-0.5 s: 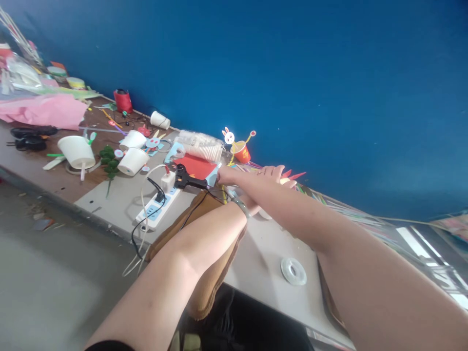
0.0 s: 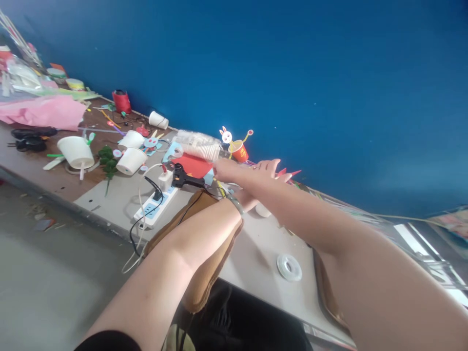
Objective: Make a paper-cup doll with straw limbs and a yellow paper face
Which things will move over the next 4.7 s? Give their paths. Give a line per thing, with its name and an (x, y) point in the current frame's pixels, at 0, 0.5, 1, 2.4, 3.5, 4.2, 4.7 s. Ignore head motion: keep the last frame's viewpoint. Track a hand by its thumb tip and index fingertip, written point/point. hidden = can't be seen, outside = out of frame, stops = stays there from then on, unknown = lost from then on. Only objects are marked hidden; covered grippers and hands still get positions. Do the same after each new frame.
clear tape roll: (289, 266) (289, 266) (289, 266) (289, 266) (290, 272) (302, 254) hidden
small yellow paper circle: hidden hidden (301, 237) (293, 239) (283, 240) (289, 251) hidden
right hand: (203, 173)/(206, 171) (302, 201)/(300, 200) (304, 239)/(303, 241) (302, 242)/(293, 243) (291, 284)/(290, 257) (292, 251)/(294, 254) (288, 253)/(287, 256)

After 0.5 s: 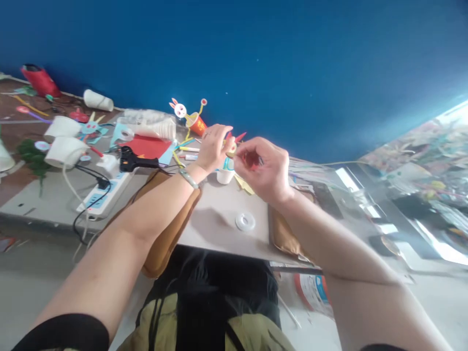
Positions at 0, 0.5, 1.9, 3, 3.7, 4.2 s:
clear tape roll: (245, 222) (245, 222) (245, 222) (246, 223) (256, 207) hidden
small yellow paper circle: hidden (253, 193) (246, 196) (240, 199) (244, 207) hidden
right hand: (235, 157)/(234, 158) (254, 193)/(256, 196) (251, 196)/(248, 199) (246, 232)/(245, 211) (246, 206)/(248, 208) (245, 209)/(245, 212)

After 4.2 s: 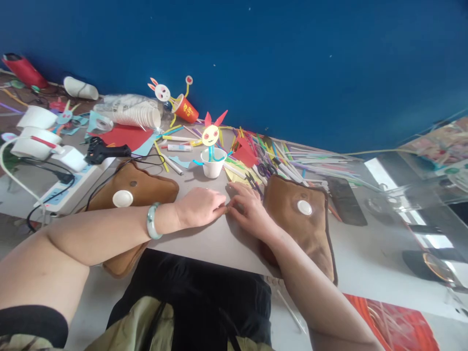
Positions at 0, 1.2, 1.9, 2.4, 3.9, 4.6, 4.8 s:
clear tape roll: hidden (236, 206) (248, 200) stops
white marker with pink end: hidden hidden hidden hidden (283, 166) (282, 154) (269, 155)
pink marker cap: hidden hidden hidden hidden hidden (285, 179) (276, 183)
left hand: (225, 208)/(217, 210) (221, 225)/(222, 216) (221, 229)/(218, 218) (221, 227)/(219, 218) stops
right hand: (230, 207)/(229, 210) (230, 208)/(229, 207) (290, 179)/(287, 169) (293, 163)/(294, 160) (288, 175)/(290, 178) (273, 159)/(275, 155) (265, 157)/(266, 160)

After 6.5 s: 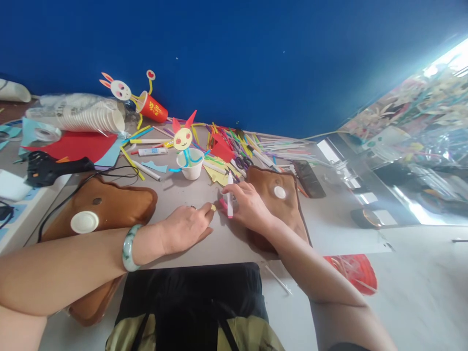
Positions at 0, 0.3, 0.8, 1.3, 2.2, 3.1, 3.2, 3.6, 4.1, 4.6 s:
white marker with pink end: (230, 196) (232, 194) (237, 209) (232, 215) (249, 206) (237, 214) stops
left hand: (210, 227)/(211, 215) (208, 225)/(210, 215) (208, 225)/(212, 216) (206, 222)/(208, 217) (204, 226)/(208, 218) stops
right hand: (221, 205)/(222, 195) (225, 195)/(225, 189) (227, 207)/(221, 206) (227, 213)/(217, 214) (234, 202)/(231, 201) (225, 207)/(227, 211) stops

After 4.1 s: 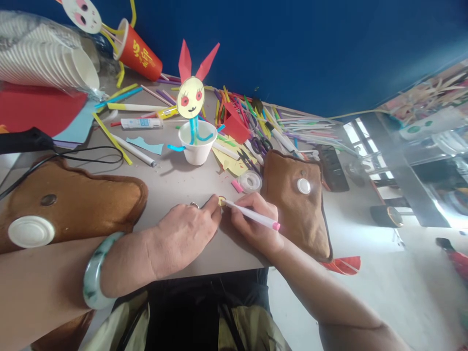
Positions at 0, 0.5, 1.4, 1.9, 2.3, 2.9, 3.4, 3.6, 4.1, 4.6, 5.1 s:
left hand: (207, 223)/(220, 209) (206, 224)/(222, 207) (205, 222)/(216, 210) stops

